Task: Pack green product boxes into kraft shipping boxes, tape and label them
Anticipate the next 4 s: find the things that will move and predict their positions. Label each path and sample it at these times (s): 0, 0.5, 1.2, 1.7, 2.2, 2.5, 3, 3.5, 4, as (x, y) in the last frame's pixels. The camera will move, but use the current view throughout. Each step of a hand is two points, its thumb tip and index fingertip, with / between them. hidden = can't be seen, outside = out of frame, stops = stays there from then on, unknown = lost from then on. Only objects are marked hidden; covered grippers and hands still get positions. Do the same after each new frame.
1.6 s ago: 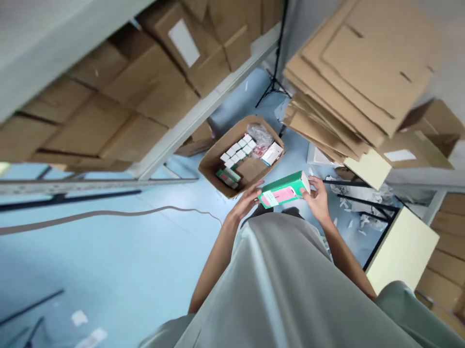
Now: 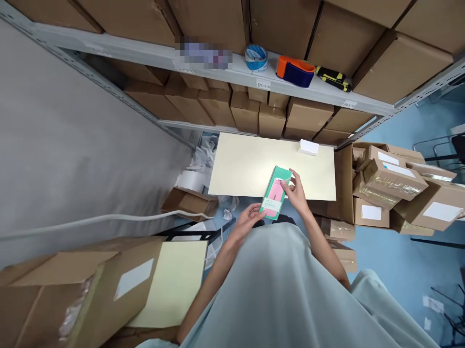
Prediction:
green product box with pink picture: (276, 192) (267, 172) (266, 156) (263, 153) (262, 149) (260, 151) (258, 153) (259, 156) (262, 156)
left hand: (266, 211)/(264, 206) (258, 189)/(251, 184) (264, 176)/(255, 169) (254, 166)/(257, 166) (257, 166)/(249, 158) (249, 164)/(254, 166) (252, 169)/(245, 162) (251, 172)/(251, 170) (252, 171)/(247, 166)
right hand: (281, 181)/(288, 170) (271, 166)/(283, 154) (265, 151)/(278, 142) (267, 147)/(277, 136) (260, 145)/(277, 137) (261, 147)/(273, 137) (261, 147)/(274, 140) (262, 148)/(267, 140) (269, 146)/(277, 141)

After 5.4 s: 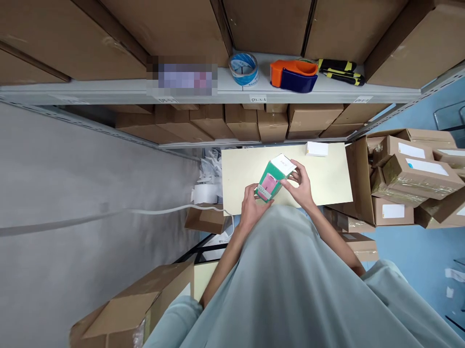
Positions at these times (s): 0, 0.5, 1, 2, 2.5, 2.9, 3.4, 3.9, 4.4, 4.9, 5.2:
green product box with pink picture: (275, 178) (263, 196) (249, 203) (250, 177) (233, 170) (233, 166) stops
right hand: (280, 180)/(289, 161) (266, 219)/(268, 196) (257, 212)/(248, 201) (248, 162)/(253, 160) (229, 162)/(232, 153) (226, 165)/(227, 155) (233, 214)/(232, 207) (219, 325)/(218, 299) outside outside outside

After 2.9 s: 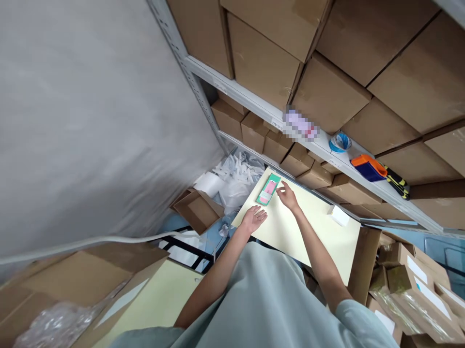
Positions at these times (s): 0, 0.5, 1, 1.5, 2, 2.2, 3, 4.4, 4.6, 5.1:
kraft shipping box: hidden hidden hidden hidden hidden hidden hidden (312, 232) (315, 234) (318, 240)
left hand: (257, 206)/(259, 205) (208, 267)/(207, 266) outside unknown
right hand: (277, 190)/(279, 182) (278, 242)/(273, 232) outside/(216, 332) unknown

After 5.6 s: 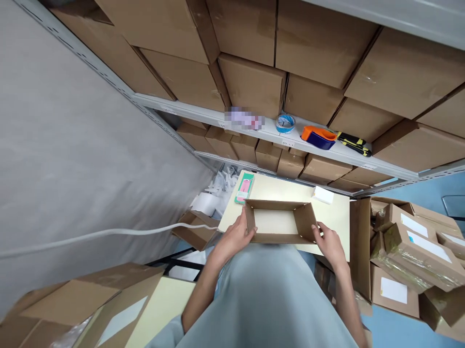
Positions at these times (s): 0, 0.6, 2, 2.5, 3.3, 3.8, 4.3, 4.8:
kraft shipping box: (280, 221) (295, 218) (288, 213) (288, 213) (285, 211) stops
left hand: (254, 225)/(247, 203) (264, 222)/(269, 199) (271, 225)/(269, 213) (277, 212)/(256, 188) (276, 204)/(261, 188) (274, 204)/(260, 187) stops
right hand: (314, 226)/(312, 230) (323, 224)/(321, 219) (304, 224)/(307, 217) (306, 224)/(320, 206) (301, 210)/(309, 201) stops

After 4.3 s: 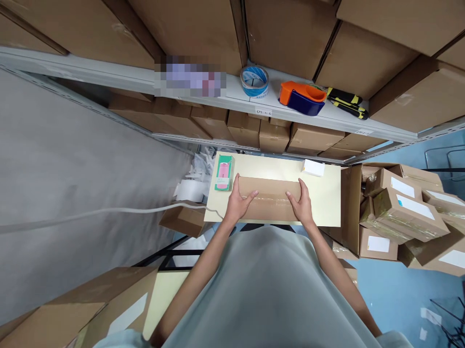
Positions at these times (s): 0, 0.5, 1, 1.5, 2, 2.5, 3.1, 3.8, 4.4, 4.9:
kraft shipping box: (269, 199) (268, 200) (278, 191) (279, 191) (279, 195) stops
orange and blue tape dispenser: (303, 98) (303, 98) (303, 98) (303, 98) (299, 99) (295, 100) (291, 187) (291, 199) (292, 216) (297, 193)
left hand: (257, 190)/(239, 173) (255, 190)/(238, 173) (263, 182)/(247, 165) (264, 181)/(248, 165) (278, 158)/(263, 132) (281, 162)/(266, 135) (261, 188)/(262, 175) (263, 189)/(268, 190) (247, 207)/(252, 208) (236, 190)/(239, 189)
right hand: (289, 192)/(299, 179) (288, 192)/(298, 180) (298, 185)/(306, 174) (297, 186)/(307, 173) (297, 112)/(310, 101) (292, 108)/(301, 102) (285, 198)/(296, 197) (288, 208)/(295, 207) (290, 233)/(302, 221) (292, 207)/(306, 199)

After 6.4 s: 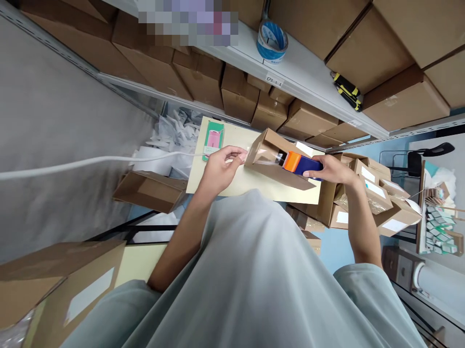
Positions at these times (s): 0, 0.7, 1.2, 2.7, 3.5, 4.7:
kraft shipping box: (276, 162) (278, 161) (278, 156) (286, 163) (298, 166) (293, 171)
orange and blue tape dispenser: (302, 165) (304, 165) (300, 158) (296, 162) (337, 186) (322, 177)
left hand: (247, 154)/(244, 155) (250, 142)/(248, 143) (249, 138)/(249, 138) (274, 179)/(274, 142) (283, 182)/(279, 146) (283, 187)/(267, 155)
right hand: (301, 175)/(312, 173) (302, 172)/(309, 176) (298, 164)/(303, 167) (285, 168)/(298, 171) (335, 193)/(339, 193) (321, 182)/(323, 182)

